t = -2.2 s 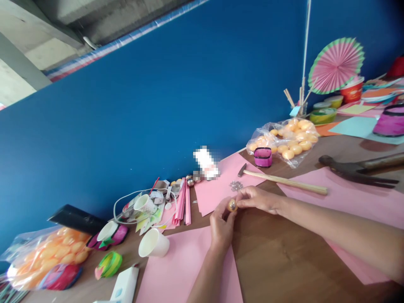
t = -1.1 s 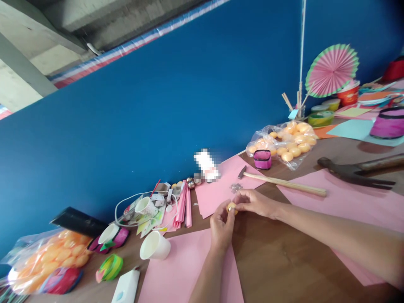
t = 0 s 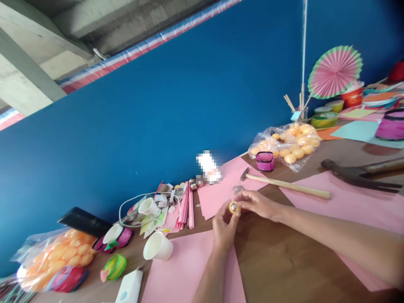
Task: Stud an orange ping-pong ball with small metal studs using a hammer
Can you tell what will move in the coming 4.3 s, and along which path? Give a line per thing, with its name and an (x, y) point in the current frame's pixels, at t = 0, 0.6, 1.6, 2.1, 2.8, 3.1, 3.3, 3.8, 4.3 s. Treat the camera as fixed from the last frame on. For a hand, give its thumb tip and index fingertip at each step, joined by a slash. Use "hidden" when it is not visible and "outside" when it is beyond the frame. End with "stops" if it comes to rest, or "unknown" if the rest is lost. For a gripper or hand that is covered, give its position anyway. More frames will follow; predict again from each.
right hand: (237, 203)/(235, 203) (247, 186)/(244, 187) (246, 192)/(245, 197) (248, 191)/(245, 192) (245, 194)/(244, 196) (243, 197)/(242, 200) (239, 201)/(240, 204) (238, 203)/(239, 204) (239, 206)/(239, 209)

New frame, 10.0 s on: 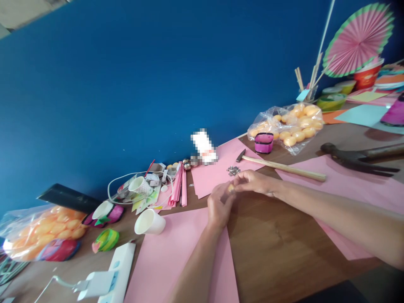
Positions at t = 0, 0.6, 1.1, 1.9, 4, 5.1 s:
right hand: (234, 190)/(236, 187) (232, 186)/(233, 186) (233, 194)/(229, 185) (233, 192)/(227, 185) unknown

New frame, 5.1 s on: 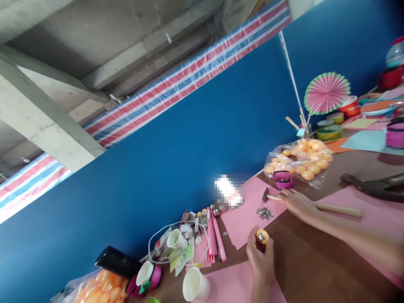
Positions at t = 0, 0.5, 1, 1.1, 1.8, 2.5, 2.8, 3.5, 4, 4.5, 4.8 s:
orange ping-pong ball with metal studs: (263, 237) (262, 238) (263, 237) (263, 237) (259, 236) (257, 235) stops
small hammer with light wooden handle: (311, 204) (311, 204) (308, 210) (308, 214) (296, 214) (290, 215) stops
left hand: (276, 240)/(260, 225) (276, 241)/(263, 228) (271, 240)/(260, 227) (270, 240)/(259, 226) (267, 237)/(254, 225) stops

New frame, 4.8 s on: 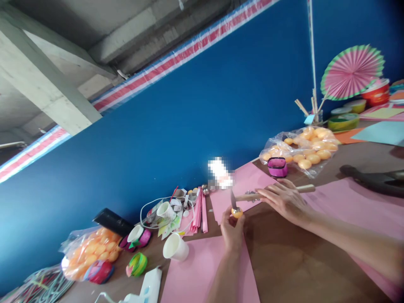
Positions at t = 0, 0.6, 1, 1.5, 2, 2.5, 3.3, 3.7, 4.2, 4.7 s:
orange ping-pong ball with metal studs: (237, 213) (236, 212) (237, 213) (238, 212) (238, 212) (241, 214) (231, 214) (204, 235) (224, 276) (225, 280)
small hammer with light wooden handle: (272, 194) (273, 193) (274, 194) (280, 187) (292, 186) (294, 189) stops
left hand: (244, 215)/(235, 206) (242, 213)/(238, 208) (242, 213)/(238, 208) (243, 214)/(236, 206) (244, 214)/(236, 206) (247, 219)/(237, 205) (237, 220)/(225, 206) (213, 242)/(200, 224) (228, 285)/(218, 261) (232, 287)/(222, 263)
right hand: (264, 196)/(257, 190) (266, 196)/(257, 188) (265, 196)/(257, 190) (269, 188)/(266, 184) (278, 183)/(279, 183) (265, 194)/(258, 193) (256, 269)/(248, 267) (255, 268)/(244, 265) (254, 263)/(241, 248) (255, 263)/(247, 251)

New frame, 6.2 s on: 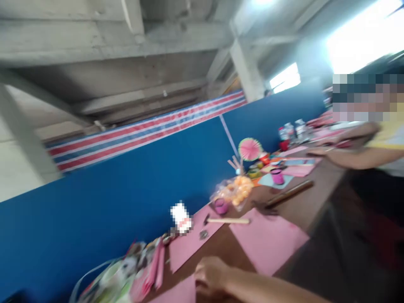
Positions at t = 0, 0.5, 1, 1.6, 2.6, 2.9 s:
orange ping-pong ball with metal studs: hidden hidden outside outside (170, 291) (170, 293)
right hand: (198, 288)/(200, 284) (199, 283)/(199, 279) (199, 256)/(197, 262) (199, 294)/(191, 276) outside/(180, 301) outside

